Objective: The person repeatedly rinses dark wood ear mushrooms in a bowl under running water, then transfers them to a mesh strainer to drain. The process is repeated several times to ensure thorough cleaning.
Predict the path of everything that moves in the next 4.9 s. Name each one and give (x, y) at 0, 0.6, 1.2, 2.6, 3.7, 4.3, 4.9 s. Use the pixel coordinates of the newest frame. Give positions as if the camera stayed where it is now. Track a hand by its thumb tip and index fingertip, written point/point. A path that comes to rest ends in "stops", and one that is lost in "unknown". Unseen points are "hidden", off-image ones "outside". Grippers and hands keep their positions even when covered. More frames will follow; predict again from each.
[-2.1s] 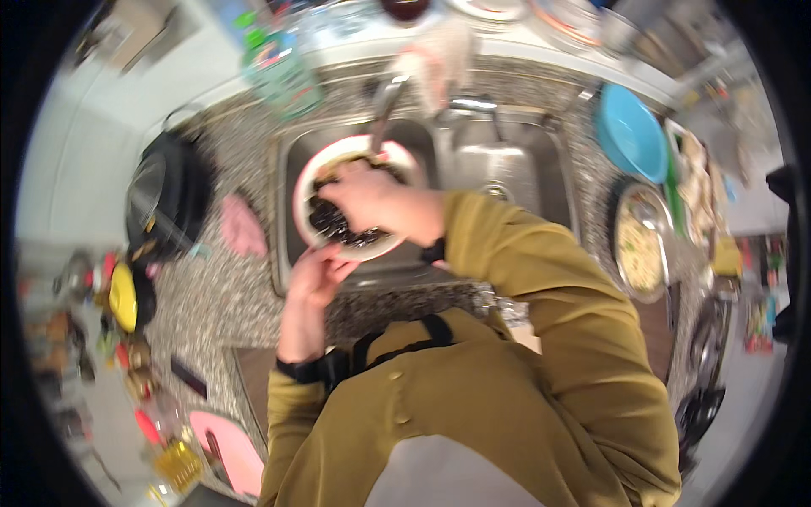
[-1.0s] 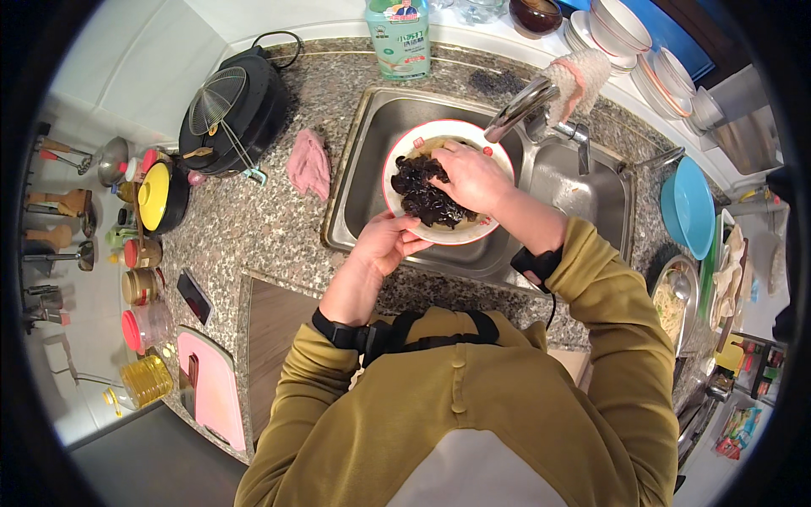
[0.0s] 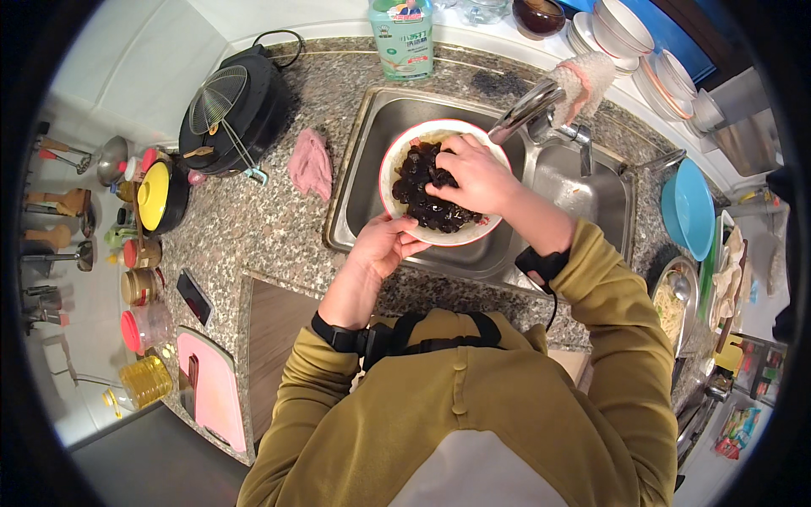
white bowl with red rim: (445, 183) (442, 181) (441, 180) (437, 181) (437, 177) (424, 173) (400, 180)
dark wood ear mushrooms: (433, 188) (429, 185) (429, 181) (429, 185) (422, 181) (427, 170) (386, 182)
left hand: (415, 218)/(418, 209) (413, 218)/(413, 209) (409, 217)/(411, 207) (409, 218)/(408, 211) (408, 215)/(410, 205) (391, 210)/(394, 200) (363, 214)/(369, 203)
right hand: (437, 190)/(441, 165) (445, 186)/(435, 172) (428, 215)/(405, 180) (424, 167)/(444, 169) (431, 184)/(435, 168) (406, 188)/(400, 176) (409, 212)/(387, 157)

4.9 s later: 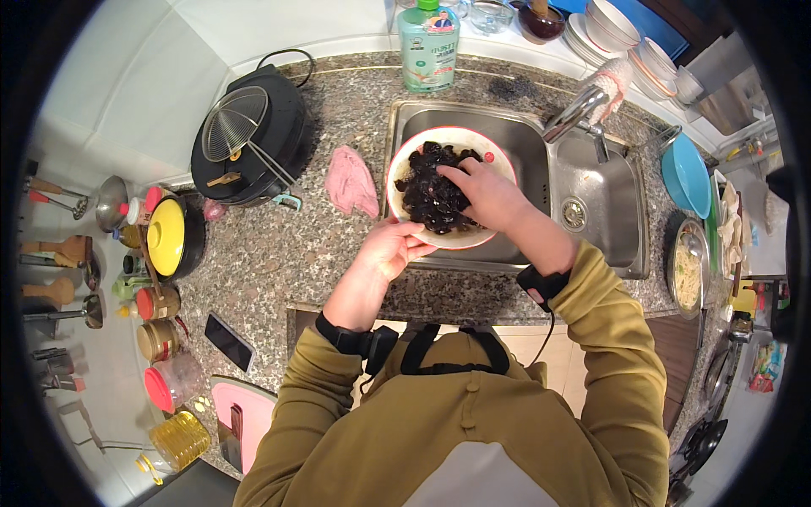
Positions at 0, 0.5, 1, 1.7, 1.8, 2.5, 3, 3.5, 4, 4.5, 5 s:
white bowl with red rim: (451, 188) (449, 188) (452, 180) (447, 165) (446, 161) (416, 196) (429, 184) (456, 165) (484, 143) (471, 152) (404, 140)
dark wood ear mushrooms: (438, 190) (439, 190) (443, 184) (441, 157) (439, 153) (415, 196) (432, 185) (474, 178) (486, 184) (483, 186) (494, 183)
wire mesh strainer with handle: (236, 123) (236, 123) (236, 123) (236, 119) (232, 113) (506, 132) (481, 190) (492, 184) (496, 190) (488, 188) (500, 187)
left hand: (421, 225)/(421, 214) (421, 221)/(422, 208) (423, 212)/(425, 201) (429, 200)/(430, 186) (418, 207)/(421, 193) (384, 232)/(382, 222) (396, 215)/(397, 205) (426, 184)/(425, 166) (449, 178)/(447, 134) (424, 193)/(420, 155) (380, 188)/(367, 165)
right hand: (465, 216)/(439, 166) (456, 191)/(452, 194) (439, 161)/(438, 157) (285, 159)/(301, 143) (292, 141)/(302, 144) (535, 199)/(533, 183) (510, 238)/(496, 238) (519, 234)/(505, 232) (522, 239)/(508, 237) (518, 236)/(503, 236) (529, 236)/(515, 234)

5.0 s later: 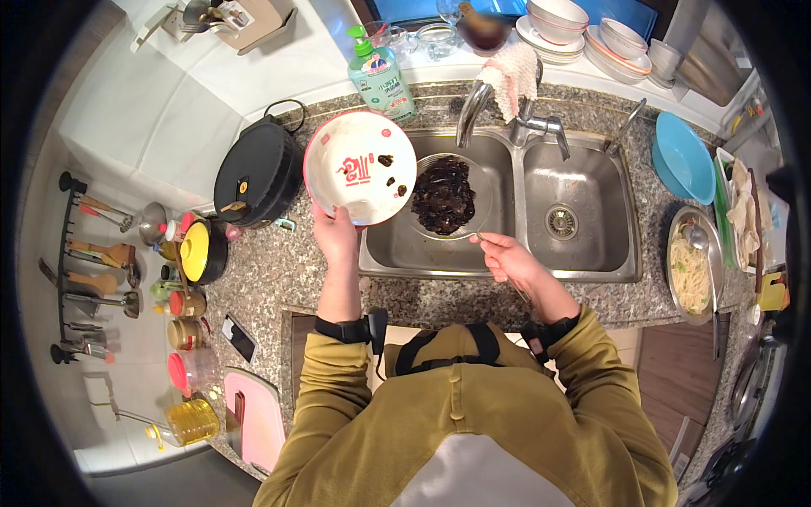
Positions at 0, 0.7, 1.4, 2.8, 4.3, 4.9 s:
white bowl with red rim: (360, 167) (427, 203) (430, 201) (457, 195) (467, 189) (469, 196)
dark wood ear mushrooms: (444, 195) (422, 207) (430, 206) (454, 197) (464, 192) (454, 196)
wire mesh strainer with handle: (446, 198) (421, 194) (425, 201) (482, 166) (562, 195) (540, 180)
left hand: (341, 209)/(332, 191) (406, 232)/(408, 226) (407, 231)/(411, 225) (434, 220)/(436, 216) (442, 216)/(443, 211) (446, 220)/(446, 216)
right hand: (483, 242)/(471, 242) (486, 233)/(477, 213) (491, 236)/(476, 210) (537, 219)/(533, 211) (550, 203)/(554, 185) (462, 208)/(458, 184)

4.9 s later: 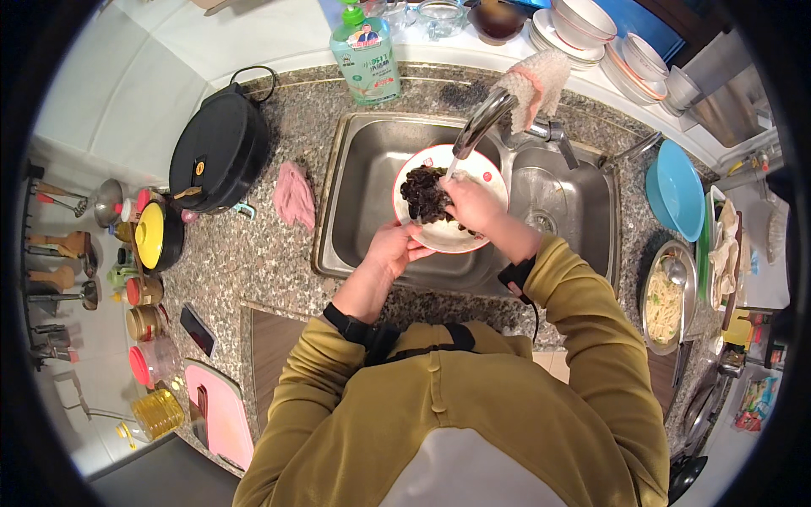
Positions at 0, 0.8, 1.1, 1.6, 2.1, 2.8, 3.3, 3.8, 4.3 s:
white bowl with red rim: (450, 199) (453, 190) (447, 192) (441, 192) (437, 192) (434, 189) (434, 192) (428, 190) (366, 169)
dark wood ear mushrooms: (433, 196) (447, 189) (440, 198) (433, 193) (437, 201) (421, 193) (415, 193) (421, 192) (370, 170)
left hand: (422, 224)/(422, 217) (419, 219)/(420, 210) (414, 219)/(417, 213) (410, 219)/(413, 213) (405, 220)/(407, 212) (401, 219)/(402, 210) (400, 221)/(402, 212) (395, 219)/(397, 211) (336, 204)/(340, 198)
right hand: (441, 210)/(439, 182) (443, 224)/(430, 182) (435, 196)/(436, 176) (431, 207)/(426, 183) (417, 200)/(418, 180) (429, 209)/(422, 171) (419, 210)/(407, 174) (434, 221)/(412, 182) (430, 163)/(425, 155)

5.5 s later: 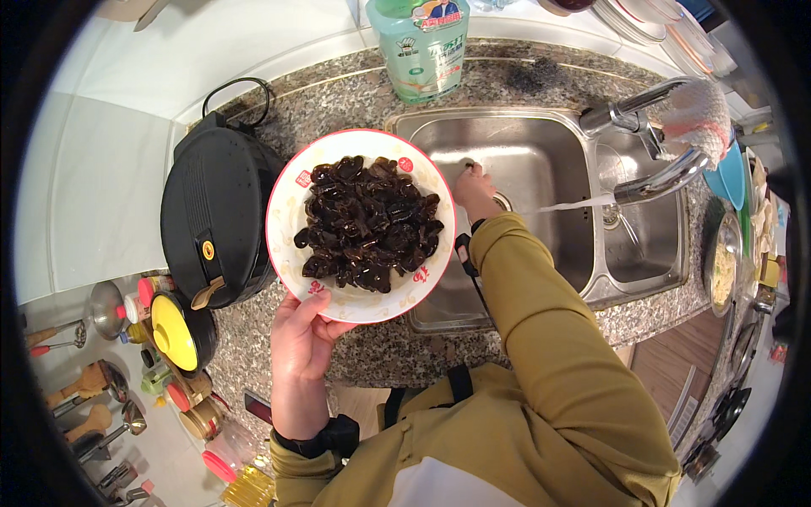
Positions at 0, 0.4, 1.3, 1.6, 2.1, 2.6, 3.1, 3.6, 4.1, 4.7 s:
white bowl with red rim: (361, 226) (426, 231) (551, 210) (539, 207) (547, 207) (557, 205) (558, 211) (546, 211) (543, 213) (533, 212)
dark wood ear mushrooms: (369, 223) (432, 229) (549, 205) (539, 217) (546, 217) (563, 201) (568, 203) (536, 217) (536, 217) (523, 218)
single dark mushroom piece: (469, 165) (552, 219) hidden hidden hidden hidden hidden hidden hidden hidden
left hand: (320, 292)/(323, 277) (394, 286)/(391, 269) (523, 254)/(518, 237) (505, 242)/(505, 232) (510, 229)/(509, 225) (518, 227)/(517, 221) (521, 228)/(519, 221) (511, 238)/(509, 230) (509, 240)/(506, 235) (498, 243)/(495, 235)
right hand: (458, 187)/(469, 171) (543, 272)/(546, 231) (533, 247)/(513, 216) (560, 226)/(544, 197) (549, 242)/(532, 207) (537, 254)/(513, 217) (509, 231)/(491, 195) (539, 221)/(538, 196) (533, 223)/(524, 206) (541, 224)/(534, 201)

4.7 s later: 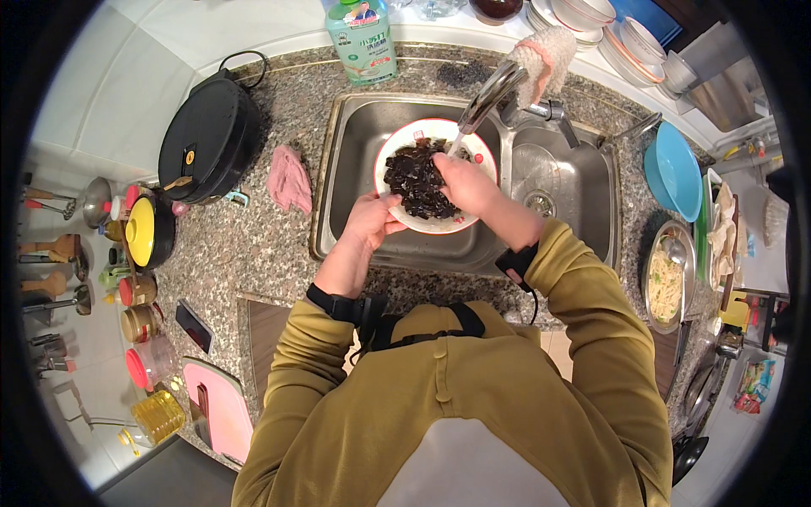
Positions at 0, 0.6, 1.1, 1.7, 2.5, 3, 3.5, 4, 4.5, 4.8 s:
white bowl with red rim: (436, 176) (440, 179) (432, 177) (430, 177) (423, 173) (412, 179) (419, 179) (400, 180) (382, 180) (351, 185)
dark wood ear mushrooms: (424, 179) (432, 184) (421, 178) (421, 175) (412, 174) (406, 180) (416, 179) (400, 181) (384, 180) (352, 187)
wire mesh strainer with handle: (532, 175) (532, 175) (532, 175) (532, 175) (532, 175) (532, 175) (532, 175) (530, 179) (556, 191) (496, 181)
left hand: (398, 195)/(401, 192) (403, 197)/(405, 195) (394, 197)/(398, 194) (393, 198)/(396, 195) (386, 194)/(387, 192) (381, 203)/(383, 199) (387, 204)/(389, 200) (365, 208)/(368, 204) (348, 212)/(351, 208) (317, 223)/(318, 214)
right hand: (440, 186)/(434, 164) (429, 200)/(413, 177) (440, 208)/(422, 155) (416, 208)/(398, 167) (434, 198)/(406, 153) (441, 182)/(428, 171) (439, 199)/(447, 167) (553, 237)/(554, 233) (601, 240)/(604, 241) (555, 234)/(557, 218)

